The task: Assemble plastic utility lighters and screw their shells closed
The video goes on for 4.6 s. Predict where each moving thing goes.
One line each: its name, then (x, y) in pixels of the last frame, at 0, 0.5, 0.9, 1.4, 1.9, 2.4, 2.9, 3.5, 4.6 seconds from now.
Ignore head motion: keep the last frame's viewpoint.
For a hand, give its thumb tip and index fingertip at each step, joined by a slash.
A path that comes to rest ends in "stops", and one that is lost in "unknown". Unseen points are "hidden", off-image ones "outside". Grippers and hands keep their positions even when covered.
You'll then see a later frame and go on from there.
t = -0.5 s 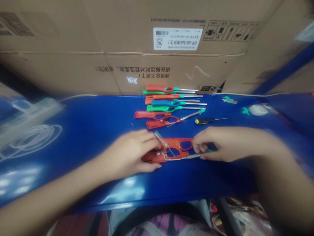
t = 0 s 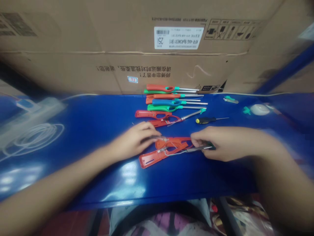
orange lighter shell half with igniter and wire: (162, 154) (160, 154) (160, 154) (160, 154) (160, 154) (160, 154) (164, 154) (159, 143) (158, 151)
small clear fuel tank: (157, 137) (159, 136) (159, 132) (160, 137) (161, 141) (150, 130) stops
metal nozzle tube with green tip: (199, 148) (200, 152) hidden hidden hidden hidden (197, 146) (196, 143) (195, 143)
left hand: (156, 139)/(163, 136) (155, 138)/(163, 133) (155, 135)/(163, 131) (156, 140)/(164, 135) (158, 143)/(164, 139) (150, 133)/(156, 130) (162, 165)/(160, 150) (153, 150)/(158, 142) (150, 158)/(159, 148)
right hand: (206, 151)/(206, 152) (179, 139)/(183, 141) (171, 138)/(174, 141) (171, 143)/(177, 148) (172, 146)/(181, 152) (175, 141)/(175, 141) (195, 151)/(199, 151) (193, 146)/(193, 148) (187, 145)/(181, 151)

